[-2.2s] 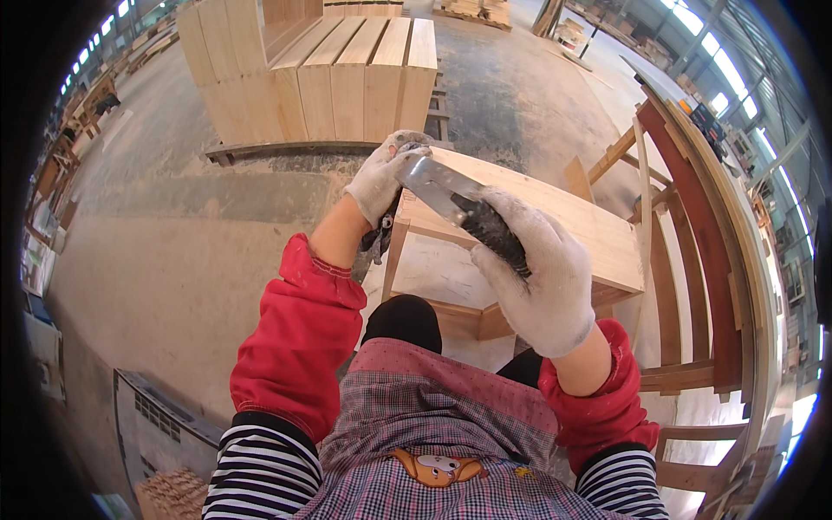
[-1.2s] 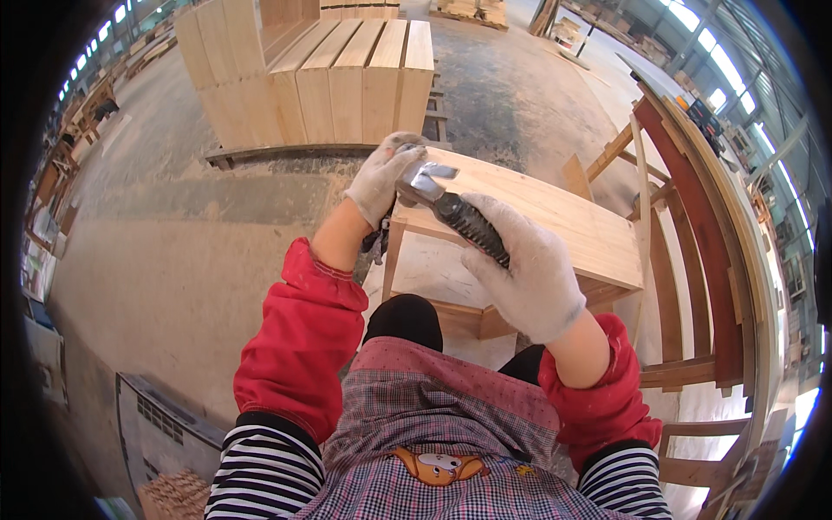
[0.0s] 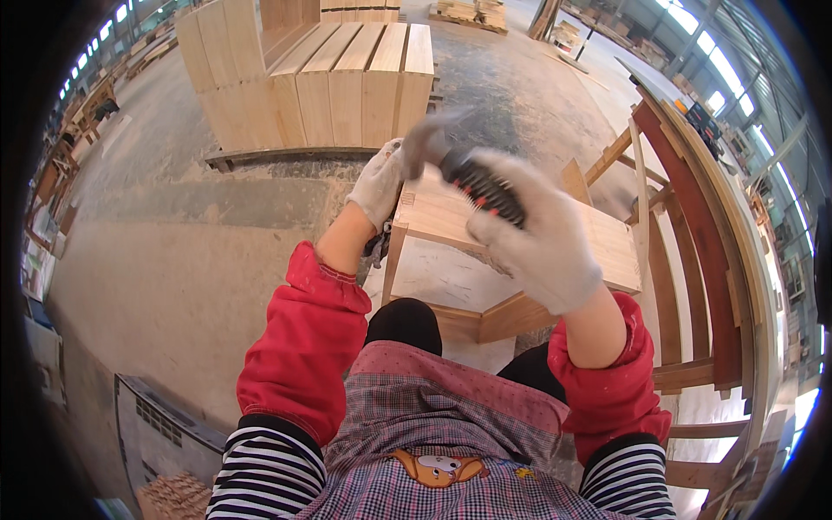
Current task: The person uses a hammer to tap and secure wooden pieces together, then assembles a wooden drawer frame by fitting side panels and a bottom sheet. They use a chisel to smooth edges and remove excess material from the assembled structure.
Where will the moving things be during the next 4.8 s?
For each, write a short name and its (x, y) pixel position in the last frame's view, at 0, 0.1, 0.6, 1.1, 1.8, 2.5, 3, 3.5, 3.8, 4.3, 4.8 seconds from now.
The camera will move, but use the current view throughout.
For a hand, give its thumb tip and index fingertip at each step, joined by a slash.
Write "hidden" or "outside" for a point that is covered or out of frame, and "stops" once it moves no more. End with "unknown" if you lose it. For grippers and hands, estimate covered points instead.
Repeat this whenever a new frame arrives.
claw hammer with black and orange grip: (464, 173) (463, 177) (471, 152) (482, 148) (454, 312) (438, 312) (439, 319) (448, 206) (443, 206) (448, 210) (462, 178)
blue-grey patterned rag: (378, 244) (376, 244) (378, 243) (377, 241) (385, 216) (377, 226) (369, 226) (373, 237) stops
left hand: (400, 149)/(417, 143) (399, 150)/(413, 145) (394, 148)/(411, 145) (393, 148)/(410, 142) (418, 181)/(415, 143) (403, 171)/(406, 142) (387, 165)/(404, 145) (390, 166)/(405, 151) (385, 159)/(405, 150) (412, 168)/(420, 130) (385, 164)/(402, 151)
right hand: (481, 224)/(474, 163) (483, 221)/(473, 164) (485, 196)/(484, 148) (495, 193)/(497, 138) (465, 318)/(456, 328) (432, 304)/(432, 319) (447, 319)/(441, 334) (478, 249)/(478, 196) (474, 244)/(472, 192) (471, 254)/(468, 198) (482, 231)/(482, 177)

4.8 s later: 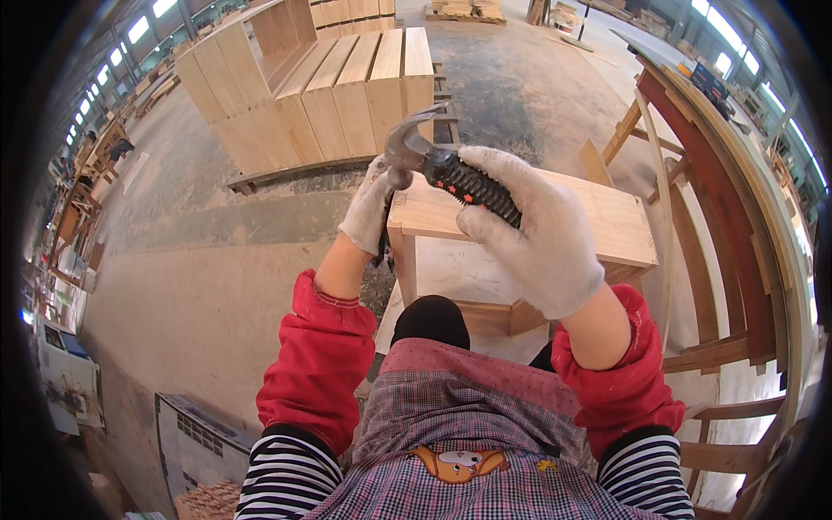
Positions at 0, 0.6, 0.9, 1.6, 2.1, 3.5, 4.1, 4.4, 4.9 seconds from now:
claw hammer with black and orange grip: (447, 170) (650, 233) (664, 260) (614, 232) (437, 161) (454, 154) (476, 162) (558, 203) (694, 264)
blue-grey patterned rag: (382, 242) (379, 229) (355, 232) (367, 234) (378, 227) (390, 222) (381, 231) (360, 239) hidden
left hand: (388, 168)/(405, 153) (409, 183)/(403, 146) (393, 149)/(395, 146) (399, 139)/(404, 142) (399, 148)/(405, 139) (412, 181)/(409, 150) (404, 183)/(403, 150) (391, 161)/(395, 149) (373, 141)/(375, 143)
right hand: (474, 218)/(467, 166) (648, 264)/(656, 232) (668, 288)/(677, 262) (625, 271)/(625, 225) (458, 201)/(455, 162) (472, 175)/(472, 137) (491, 188)/(488, 154) (573, 242)/(579, 202) (699, 291)/(709, 263)

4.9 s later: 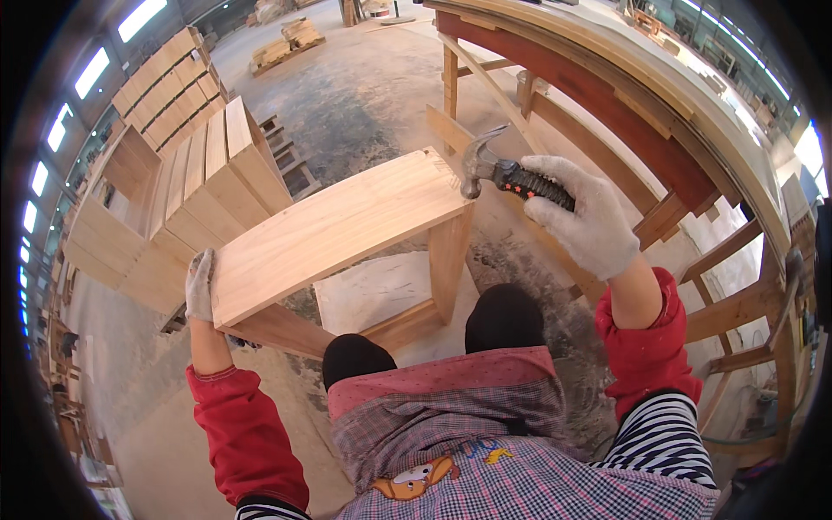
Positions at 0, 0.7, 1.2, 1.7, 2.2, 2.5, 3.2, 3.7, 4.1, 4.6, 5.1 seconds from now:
claw hammer with black and orange grip: (512, 177) (488, 131) (541, 199) (390, 254) (451, 233) (547, 221) (502, 239) (467, 249) (457, 244) (473, 241) (468, 158)
wooden drawer frame: (354, 253) (346, 257) (357, 250) (279, 275) (232, 331) (258, 294) (352, 252) (336, 251) (336, 251) (349, 247) (353, 242)
blue-grey patterned rag: hidden hidden (273, 364) (407, 336) (321, 344) (298, 307) (361, 350) (295, 396) (226, 239) (282, 256) (291, 249)
left hand: (206, 253)/(211, 252) (211, 260)/(216, 258) (239, 334)/(250, 329) (400, 305)/(369, 288) (283, 305)/(295, 305) (249, 278)/(270, 265) (311, 342)/(321, 326) (244, 367)/(261, 360) (183, 197)/(198, 159) (305, 189)/(296, 203) (311, 183)/(299, 196)
right hand: (539, 200)/(534, 162) (498, 149)/(494, 118) (541, 205)/(540, 196) (401, 269)/(388, 240) (454, 240)/(452, 228) (547, 219)/(546, 224) (504, 234)/(502, 237) (469, 247)/(471, 238) (458, 252)/(460, 244) (479, 254)/(480, 234) (490, 186)/(483, 148)

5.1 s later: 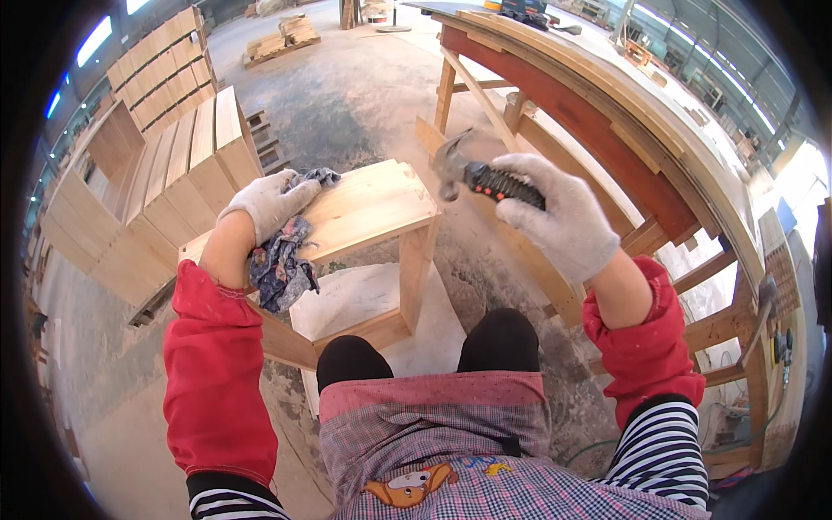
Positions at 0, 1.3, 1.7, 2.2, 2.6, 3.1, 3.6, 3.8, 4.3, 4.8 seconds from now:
claw hammer with black and orange grip: (487, 181) (495, 171) (483, 201) (494, 168) (491, 143) (476, 179) (472, 135) (467, 168) (467, 129) (451, 155)
right hand: (507, 211)/(503, 172) (506, 211)/(498, 167) (504, 217)/(496, 186) (506, 197)/(495, 167) (494, 181)/(488, 156) (488, 196)/(484, 181) (478, 170)/(468, 150) (473, 184)/(468, 163) (469, 158)/(465, 145) (459, 175)/(458, 156)

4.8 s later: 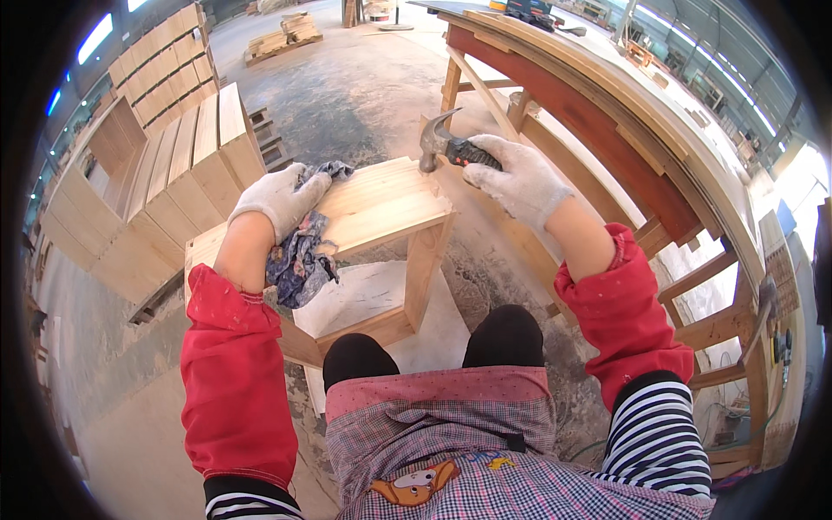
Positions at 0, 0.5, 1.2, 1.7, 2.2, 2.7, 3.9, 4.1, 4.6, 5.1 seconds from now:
claw hammer with black and orange grip: (463, 153) (520, 179) (517, 161) (492, 209) (450, 315) (406, 264) (498, 193) (498, 170) (483, 159) (472, 162)
blue-grey patterned rag: (302, 252) (295, 254) (289, 253) (297, 250) (295, 251) (299, 248) (272, 211) stops
left hand: (324, 178)/(305, 182) (320, 178)/(301, 182) (318, 179)/(299, 186) (318, 177)/(298, 188) (318, 178)/(298, 182) (316, 181)/(297, 168) (404, 153)/(390, 158) (403, 154)/(389, 158) (401, 153)/(388, 158) (395, 151)/(389, 146)
right hand: (472, 173)/(470, 155) (525, 214)/(517, 179) (521, 206)/(511, 170) (508, 222)/(500, 186) (462, 298)/(442, 318) (395, 256)/(392, 270) (520, 221)/(512, 182) (513, 202)/(505, 168) (500, 184)/(495, 150) (485, 179)/(481, 155)

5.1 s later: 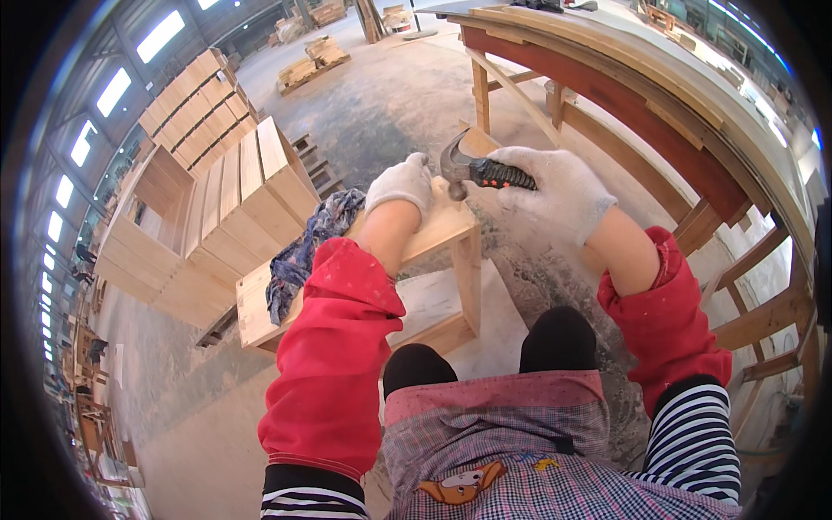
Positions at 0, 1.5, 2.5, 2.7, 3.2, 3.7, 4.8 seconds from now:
claw hammer with black and orange grip: (487, 173) (503, 177) (458, 285) (485, 320) (538, 323) (477, 321) (310, 255)
blue-grey patterned rag: (307, 246) (307, 246) (307, 246) (307, 246) (307, 246) (275, 299) (264, 301)
left hand: (422, 168)/(418, 163) (431, 173)/(420, 157) (469, 201)/(430, 164) (453, 181)/(424, 171) (438, 189)/(420, 169) (265, 276)/(251, 247) (245, 281)/(251, 272)
right hand: (503, 189)/(497, 163) (515, 196)/(512, 170) (446, 257)/(443, 270) (480, 318)/(479, 325) (550, 330)/(533, 330) (487, 347)/(476, 326) (321, 277)/(320, 242)

